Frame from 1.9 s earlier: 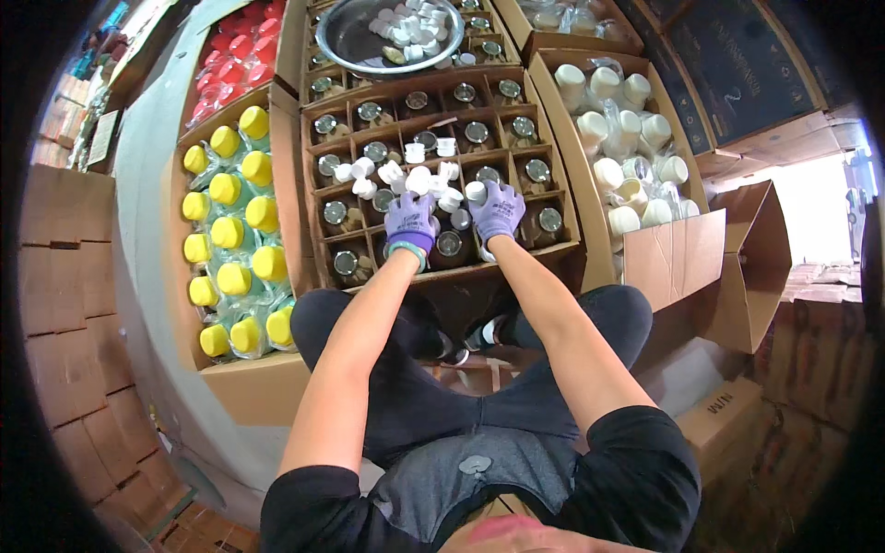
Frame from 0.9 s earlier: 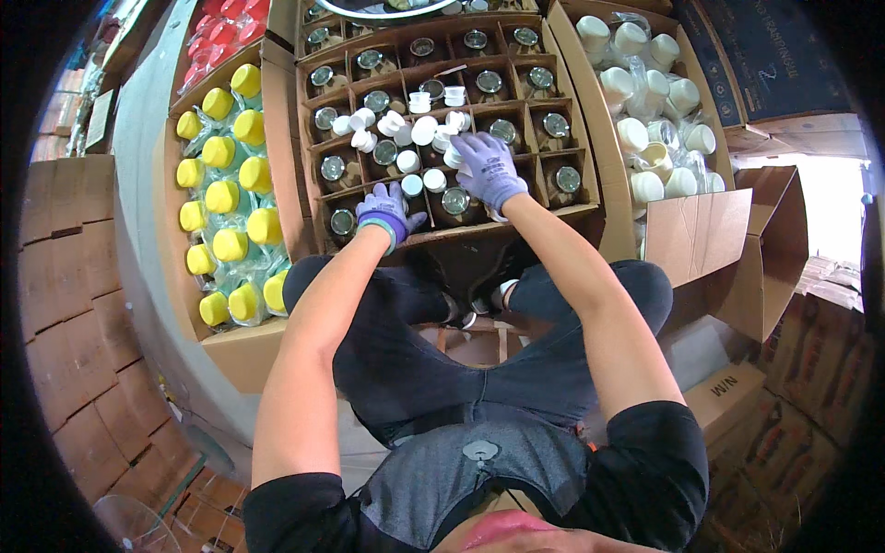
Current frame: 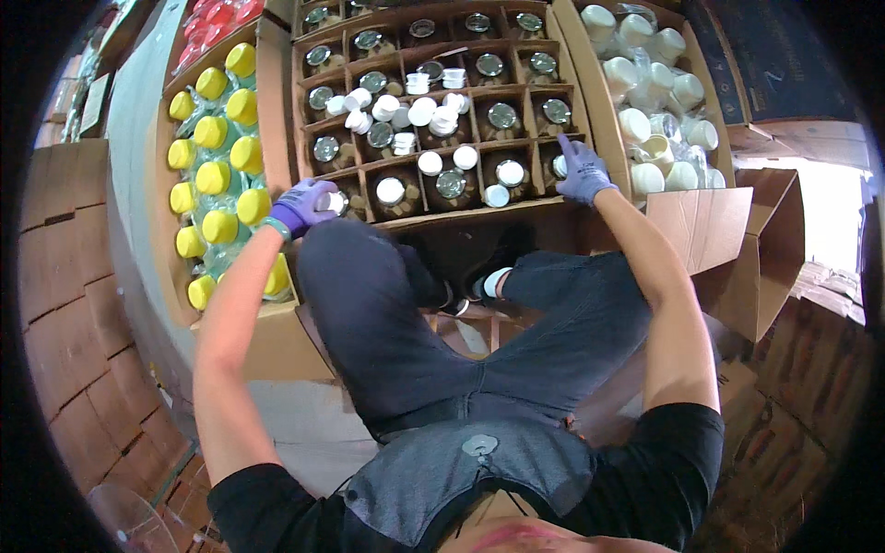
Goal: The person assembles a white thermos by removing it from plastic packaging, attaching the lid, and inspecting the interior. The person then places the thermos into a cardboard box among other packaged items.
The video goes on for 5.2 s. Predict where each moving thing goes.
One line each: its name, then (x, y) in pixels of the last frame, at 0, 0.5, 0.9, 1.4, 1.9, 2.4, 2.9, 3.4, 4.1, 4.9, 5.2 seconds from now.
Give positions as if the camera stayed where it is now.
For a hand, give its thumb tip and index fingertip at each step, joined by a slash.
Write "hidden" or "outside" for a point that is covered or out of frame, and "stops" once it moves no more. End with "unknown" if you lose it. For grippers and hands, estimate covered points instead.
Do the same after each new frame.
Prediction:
small white cap: (496, 195) (500, 194) (481, 189) (452, 182) stops
small white cap: (465, 158) (465, 158) (465, 158) (469, 146) (473, 135) (510, 93) (502, 113) (501, 116) stops
small white cap: (430, 163) (430, 163) (430, 163) (413, 144) (374, 144) (346, 145) (324, 147) stops
left hand: (333, 215)/(334, 187) (350, 206)/(340, 179) (419, 164)/(433, 152) (422, 154)/(413, 141) (335, 149)/(328, 140) (365, 135)/(371, 100) (395, 139)/(372, 117) (397, 149)/(373, 102) (389, 111)/(366, 103) (328, 111)/(315, 87) (350, 123)/(346, 92)
right hand: (562, 184)/(561, 136) (500, 209)/(502, 183) (454, 187)/(453, 171) (466, 171)/(459, 149) (474, 147)/(480, 118) (502, 102)/(513, 74) (496, 119)/(501, 90) (496, 120)/(512, 89) (482, 120)/(495, 85) (547, 111)/(560, 100) (540, 113)/(561, 94)

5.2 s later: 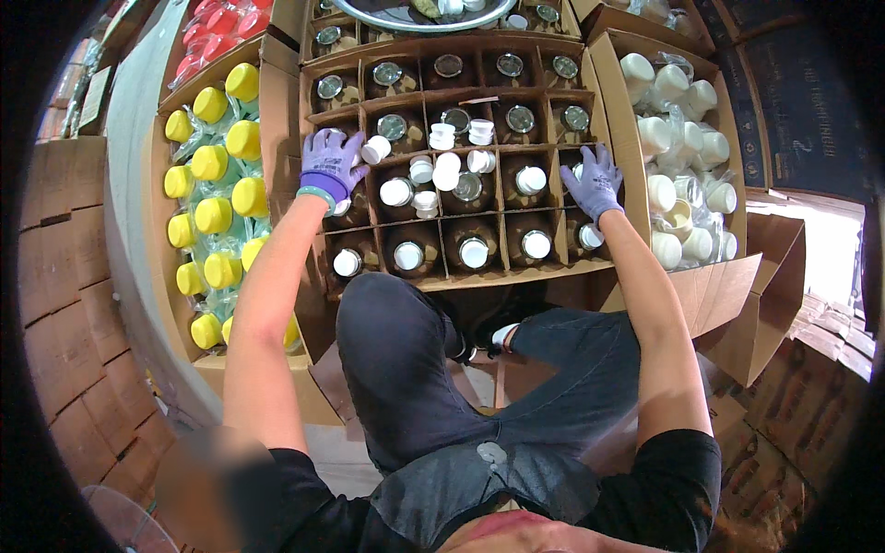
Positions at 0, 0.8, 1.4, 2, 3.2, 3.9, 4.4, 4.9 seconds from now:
left hand: (362, 167)/(358, 132) (398, 130)/(394, 93) (410, 154)/(388, 100) (412, 151)/(387, 101) (341, 90)/(323, 73) (353, 79)/(341, 70) (348, 90)/(339, 70) (350, 82)/(343, 68)
right hand: (564, 168)/(588, 147) (501, 129)/(519, 109) (501, 117)/(515, 90) (446, 130)/(459, 104) (443, 132)/(445, 94) (434, 152)/(442, 130) (443, 178)/(451, 155) (433, 69)/(443, 48)

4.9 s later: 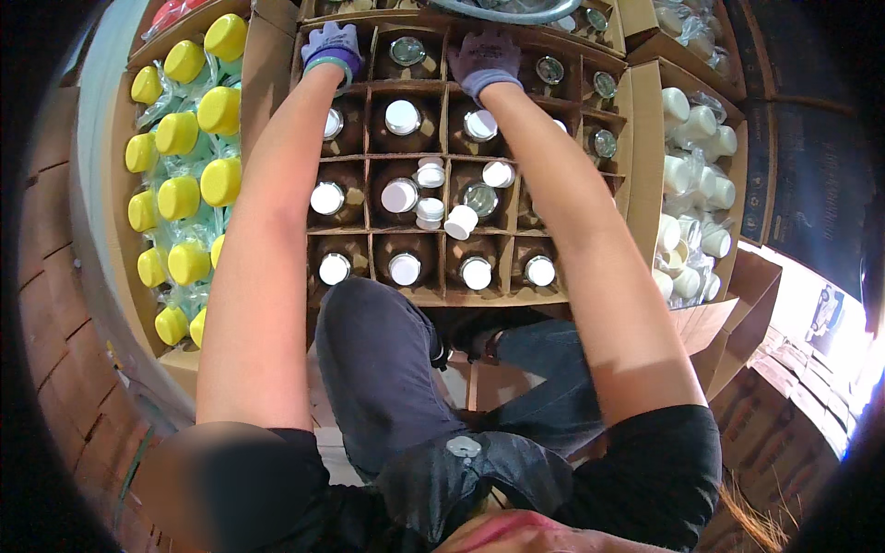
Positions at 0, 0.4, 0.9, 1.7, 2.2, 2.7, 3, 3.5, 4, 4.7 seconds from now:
small white cap: (460, 221) (460, 221) (460, 221) (460, 221) (493, 260) (497, 250) (492, 249) (544, 62) (539, 60) (549, 70)
small white cap: (430, 213) (430, 213) (430, 213) (430, 213) (430, 213) (430, 213) (430, 213) (424, 224) (440, 208) (595, 72)
left hand: (354, 52)/(348, 33) (434, 181)/(432, 167) (429, 180)/(434, 166) (418, 46)/(406, 27) (421, 49)/(412, 30) (418, 51)/(406, 31) (439, 126)/(439, 101) (417, 232)/(430, 206) (428, 221)/(447, 192) outside
right hand: (455, 54)/(470, 31) (455, 96)/(454, 65) (510, 182)/(505, 167) (452, 194)/(456, 177) (475, 244)/(473, 227) (517, 246)/(510, 224) (499, 264)/(495, 234) (537, 68)/(552, 48) (522, 62)/(555, 39) (587, 74)/(614, 65)

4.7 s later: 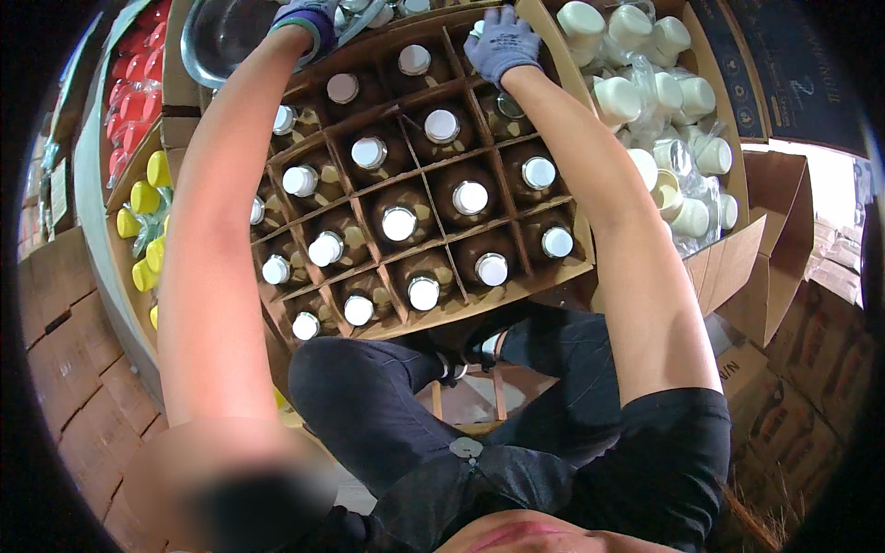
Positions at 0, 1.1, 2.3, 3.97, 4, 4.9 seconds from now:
white thermos shell: (653, 237) (653, 237) (653, 237) (759, 341) (768, 351) (651, 491)
clear plastic bag: hidden hidden (628, 281) (734, 298) (743, 307) (497, 387)
left hand: (340, 21)/(336, 2) (372, 141)/(355, 100) (281, 361)/(259, 356) (347, 441)/(296, 432) (377, 462)/(322, 456) (440, 411)/(435, 401)
right hand: (471, 37)/(497, 12) (491, 102)/(508, 66) (631, 356)/(637, 349) (775, 322)/(774, 298) (782, 333)/(782, 308) (742, 424)/(730, 428)

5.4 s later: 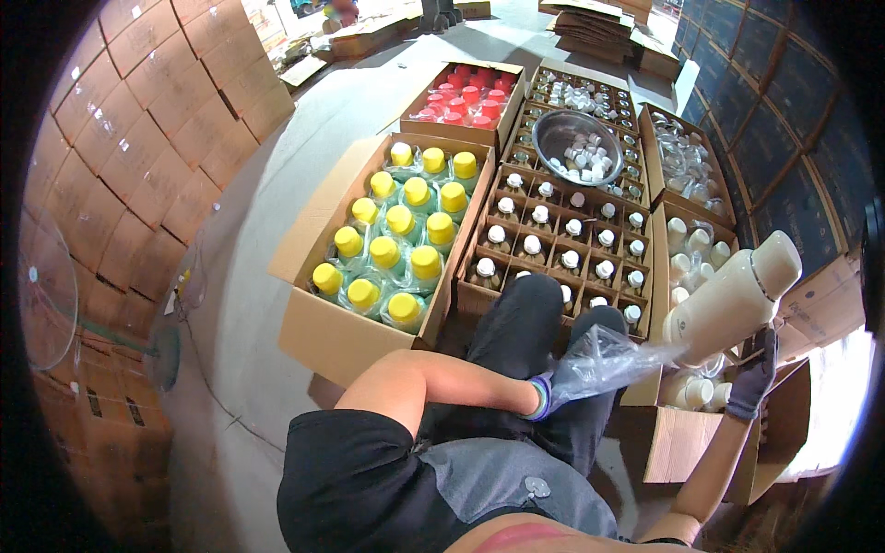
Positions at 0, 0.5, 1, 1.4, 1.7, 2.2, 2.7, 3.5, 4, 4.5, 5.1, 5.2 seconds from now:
white thermos shell: (730, 301) (635, 310) (609, 387) (602, 328) (584, 335) (579, 336) (565, 347) (549, 417) stops
round white thermos base: hidden hidden (652, 427) (683, 351) (688, 343) (683, 357) (708, 334) (623, 317) (628, 311) (625, 317) (572, 318) (587, 319)
clear plastic bag: (604, 364) (605, 393) stops
left hand: (554, 384)/(584, 378) (602, 307)/(582, 228) (582, 382)/(607, 309) (548, 355)/(557, 272) (509, 379)/(520, 292) (516, 359)/(527, 269) (504, 315)/(512, 295) (601, 341)/(631, 294) (612, 295)/(615, 253) (613, 319)/(630, 273) (584, 324)/(597, 306) (595, 331)/(602, 295)
right hand: (770, 342)/(767, 323) (661, 339)/(683, 328) (624, 380)/(636, 360) (683, 348)/(703, 269) (685, 339)/(673, 298) (692, 350)/(667, 336) (717, 372)/(735, 296) (608, 367)/(651, 253) (599, 360)/(674, 262) (602, 358)/(671, 257) (580, 372)/(629, 286) (588, 366)/(651, 277)

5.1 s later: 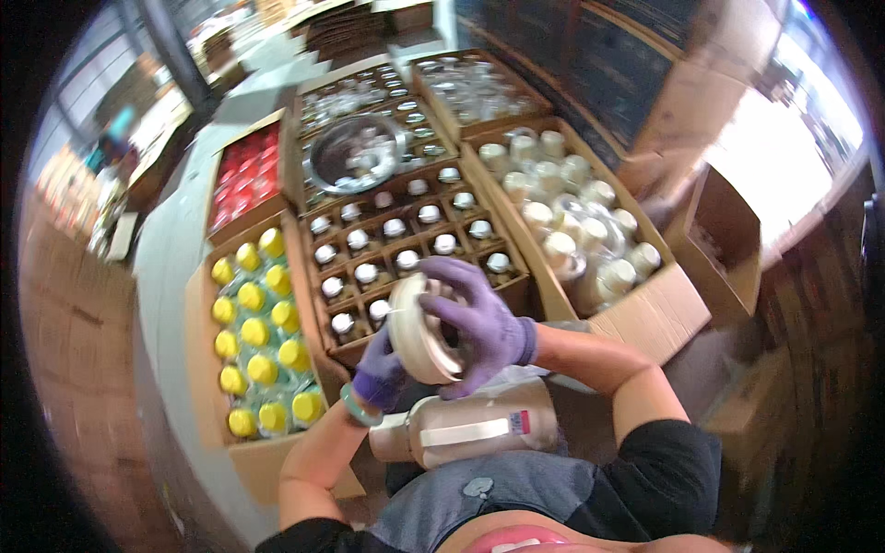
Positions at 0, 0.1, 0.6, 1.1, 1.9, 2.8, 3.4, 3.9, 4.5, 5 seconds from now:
white thermos shell: (470, 426) (470, 426) (470, 426) (470, 426) (470, 426) (470, 426) (470, 426) (431, 423) (454, 421) (451, 416)
round white thermos base: (423, 329) (437, 319) (443, 306) (451, 315) (472, 314) (469, 334) stops
silver glass thermos liner: (346, 328) (346, 328) (346, 328) (346, 328) (346, 328) (309, 299) (399, 352) (624, 322) (529, 397) (531, 402)
small white cap: (342, 324) (342, 324) (342, 324) (342, 324) (342, 324) hidden hidden (544, 306) hidden hidden
left hand: (419, 342)/(427, 311) (435, 340)/(424, 298) (430, 336)/(419, 282) (434, 342)/(427, 287) (455, 350)/(450, 304) (262, 301)/(257, 303) (295, 378)/(296, 348) (373, 465)/(353, 414) (385, 456)/(372, 410) (369, 440)/(349, 391)
right hand: (443, 390)/(420, 291) (446, 382)/(439, 264) (454, 344)/(434, 239) (474, 333)/(435, 255) (467, 295)/(435, 265) (475, 308)/(460, 265) (455, 359)/(453, 278) (700, 324)/(672, 309) (522, 418)/(524, 372) (514, 432)/(514, 374)

